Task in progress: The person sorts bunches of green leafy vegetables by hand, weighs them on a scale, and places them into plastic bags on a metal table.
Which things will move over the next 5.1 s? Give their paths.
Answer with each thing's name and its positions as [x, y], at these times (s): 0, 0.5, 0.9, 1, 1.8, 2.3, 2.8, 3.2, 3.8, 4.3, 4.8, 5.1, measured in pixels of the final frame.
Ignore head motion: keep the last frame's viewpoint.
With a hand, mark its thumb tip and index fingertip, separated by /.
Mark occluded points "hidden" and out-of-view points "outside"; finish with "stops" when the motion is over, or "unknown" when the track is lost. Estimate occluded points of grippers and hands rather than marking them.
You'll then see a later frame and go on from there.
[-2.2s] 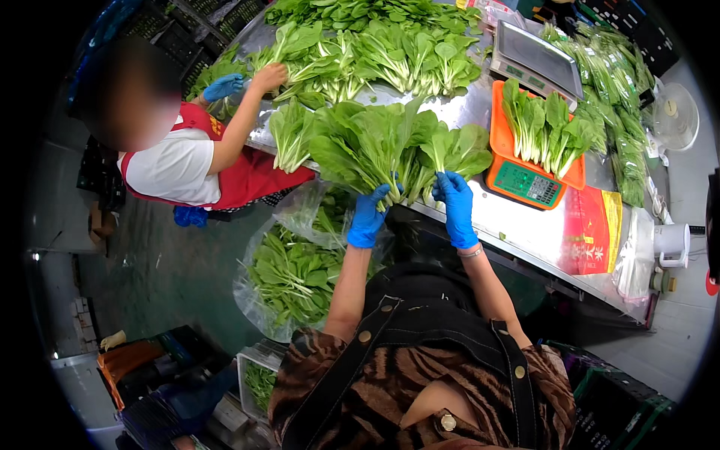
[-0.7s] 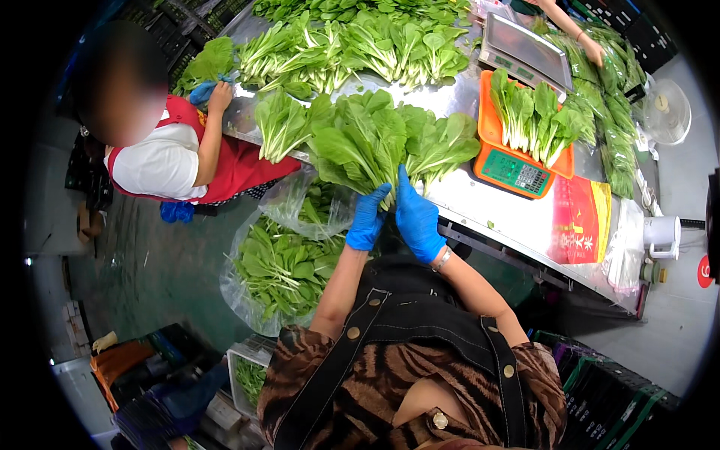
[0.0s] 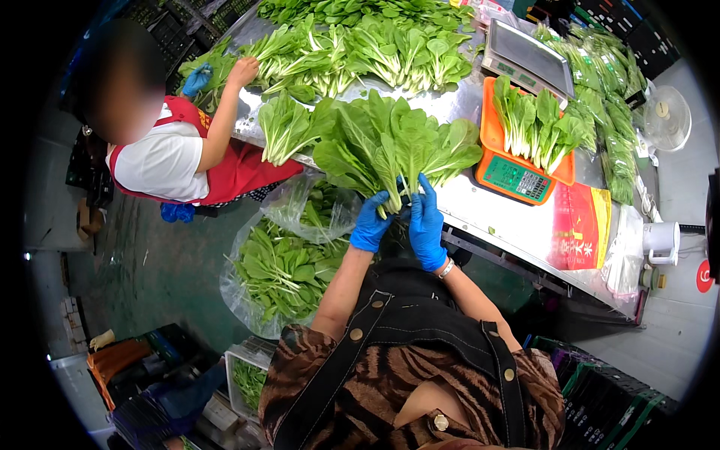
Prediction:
bunch of green leafy vegetables: [380, 146] [377, 151] [386, 155] [384, 155] [402, 158] [397, 149] [490, 144] [460, 120] [539, 118] [530, 123] stops
left hand: [383, 194]/[394, 181] [389, 200]/[404, 186] [398, 202]/[410, 187] [399, 205]/[411, 190] [403, 205]/[412, 196] [410, 194]/[410, 178] [469, 196]/[448, 152] [451, 178]/[436, 145] [528, 145]/[509, 120] [481, 133]/[451, 115] [475, 130]/[456, 129] [484, 129]/[465, 119]
right hand: [418, 197]/[426, 177] [415, 200]/[416, 185] [418, 142]/[423, 133] [416, 141]/[418, 135] [465, 136]/[460, 130] [453, 182]/[467, 165] [467, 172]/[466, 157] [446, 158]/[445, 144] [560, 169]/[560, 166] [585, 212]/[587, 210] [579, 198]/[577, 196] [558, 173]/[557, 170]

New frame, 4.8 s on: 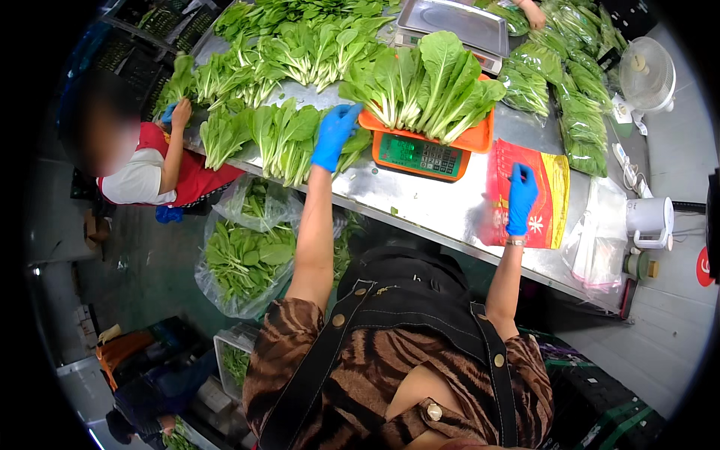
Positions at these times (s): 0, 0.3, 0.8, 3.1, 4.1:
bunch of green leafy vegetables: [428, 90] [428, 90] [428, 90] [537, 179] [529, 184]
red and yellow rice bag: [528, 197] [528, 197] [528, 197] [528, 197] [513, 188]
left hand: [361, 111]/[353, 112] [382, 107]/[365, 100] [291, 167]/[284, 162] [531, 203]/[521, 182] [518, 211]/[505, 168]
right hand: [516, 167]/[517, 165] [468, 139]/[470, 136] [510, 201]/[513, 199] [535, 194]/[539, 185] [518, 220]/[513, 198]

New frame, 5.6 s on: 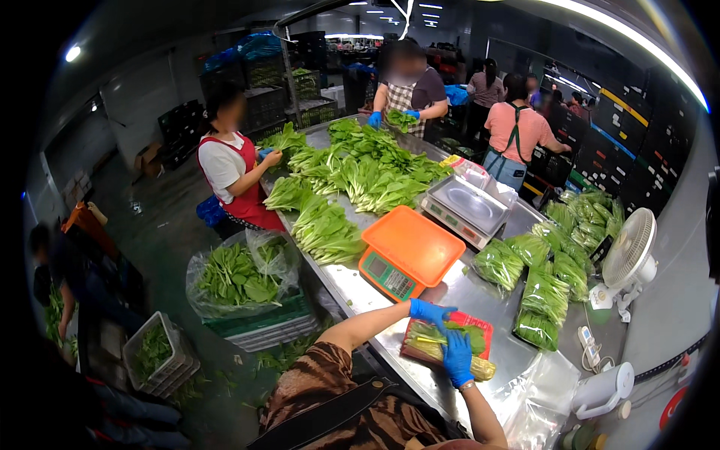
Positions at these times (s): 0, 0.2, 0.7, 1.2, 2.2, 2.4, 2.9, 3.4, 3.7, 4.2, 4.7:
bunch of green leafy vegetables: [446, 336] [447, 336] [461, 349] hidden hidden hidden hidden [473, 392] [463, 390] [470, 394] hidden
red and yellow rice bag: [450, 345] [451, 346] [458, 354] [458, 348] outside outside outside [471, 394] [461, 392] [467, 396] [455, 388]
clear plastic bag: hidden hidden hidden hidden [528, 416] [528, 421] [486, 345] [459, 345] [447, 334] [455, 338] [460, 344]
left hand: [450, 325]/[460, 313] [453, 318]/[455, 300] [445, 343]/[454, 333] [445, 337]/[447, 320] [520, 429]/[529, 416] [522, 424]/[524, 417] [484, 352]/[488, 348] [459, 335]/[465, 321] [438, 358]/[442, 349] [447, 350]/[443, 351] [452, 339]/[452, 337]
right hand: [442, 346]/[449, 331] [443, 346]/[449, 334] [450, 344]/[456, 338] [445, 337]/[459, 319] outside outside outside/[526, 447] [464, 389]/[495, 368] [453, 390]/[482, 366] [460, 394]/[490, 373] [449, 384]/[458, 365]

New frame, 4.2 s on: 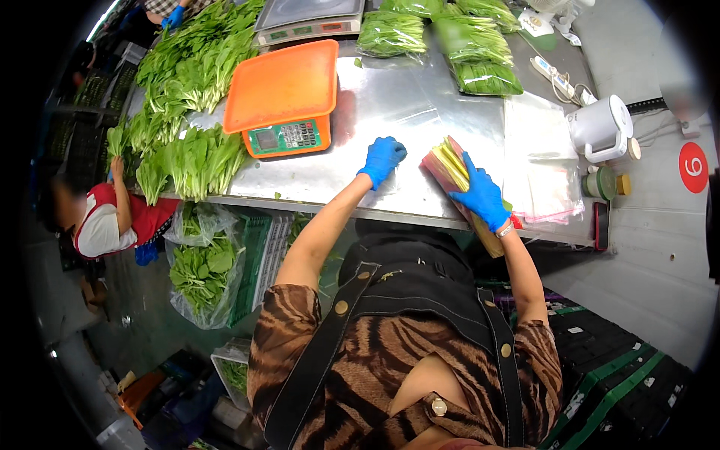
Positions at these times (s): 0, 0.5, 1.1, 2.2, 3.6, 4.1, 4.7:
red and yellow rice bag: [462, 191] [445, 194] [433, 167] [412, 153] [394, 137] [410, 122] [459, 181]
clear plastic bag: [403, 137] [412, 142] [413, 129] [403, 126] [386, 127] [407, 118] [451, 175]
left hand: [405, 155]/[402, 158] [400, 143]/[399, 141] [390, 126]/[389, 118] [380, 126]/[393, 123] [415, 158]/[393, 137] [465, 165]/[468, 157] [489, 137]/[487, 131]
right hand: [454, 195]/[468, 155] [435, 195]/[428, 167] [423, 155]/[411, 153] [405, 137]/[414, 114] [378, 129]/[388, 96] [396, 125]/[407, 92] [428, 156]/[424, 142]

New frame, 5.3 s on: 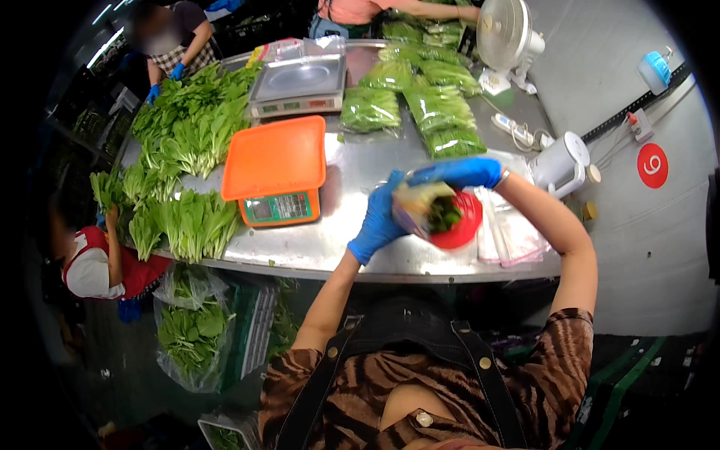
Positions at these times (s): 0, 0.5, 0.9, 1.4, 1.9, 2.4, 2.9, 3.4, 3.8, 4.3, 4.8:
bunch of green leafy vegetables: [439, 213] [414, 175] [412, 176] [404, 188] [408, 193] [411, 198] [412, 199] [410, 205] [413, 214] [423, 223] [396, 168]
red and yellow rice bag: [436, 214] [407, 192] [404, 191] [410, 191] [408, 205] [578, 145] [522, 213] stops
clear plastic bag: [428, 214] [409, 192] [406, 191] [403, 195] [399, 208] [412, 203] [412, 203] [409, 207] [411, 208] [422, 221] [395, 175]
left hand: [422, 225]/[403, 175] [418, 211]/[397, 177] [412, 208]/[396, 167] [402, 198]/[399, 180] [396, 202]/[392, 178] [395, 215]/[379, 178] [375, 198]/[373, 184] [379, 188]/[380, 185] [376, 206]/[376, 204] [372, 213]/[375, 212] [348, 185]/[352, 190]
right hand: [424, 184]/[406, 188] [431, 195]/[433, 184] [428, 203]/[429, 199] [424, 195]/[424, 190] [428, 197]/[423, 190] [600, 218]/[611, 198] [507, 239]/[516, 224] [463, 189]/[460, 190] [476, 185]/[472, 188] [477, 196]/[474, 199] [455, 188]/[450, 192]

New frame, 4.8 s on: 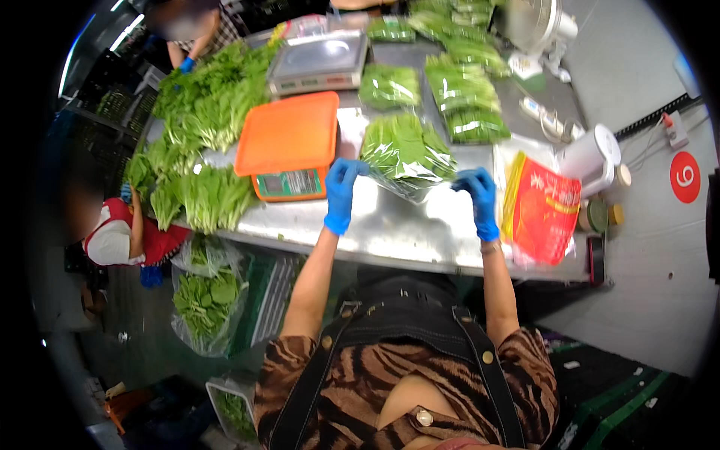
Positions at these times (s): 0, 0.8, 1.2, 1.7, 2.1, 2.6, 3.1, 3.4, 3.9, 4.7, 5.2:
bunch of green leafy vegetables: [406, 151] [397, 165] [397, 165] [397, 165] [397, 165] [405, 179] [404, 185] [409, 183] [403, 183] [445, 83] [419, 91]
clear plastic bag: [406, 157] [402, 173] [403, 171] [402, 176] [401, 177] [406, 181] [404, 186] [409, 183] [403, 184] [446, 83] [419, 91]
left hand: [353, 167]/[358, 171] [376, 219]/[379, 221] [375, 220]/[377, 222] [349, 217]/[345, 201] [370, 214]/[382, 204] [366, 186]/[376, 196] [369, 194]/[369, 203] [373, 188]/[361, 189] [370, 188]/[365, 185] [332, 240]/[331, 235] [206, 231]/[202, 233]
right hand: [468, 176]/[462, 179] [397, 230]/[396, 220] [378, 234]/[380, 229] [489, 302]/[492, 300] [445, 219]/[433, 209] [454, 202]/[447, 206] [435, 203]/[438, 210] [449, 195]/[454, 191] [421, 185]/[435, 181] [462, 102]/[465, 81] [318, 186]/[315, 184]

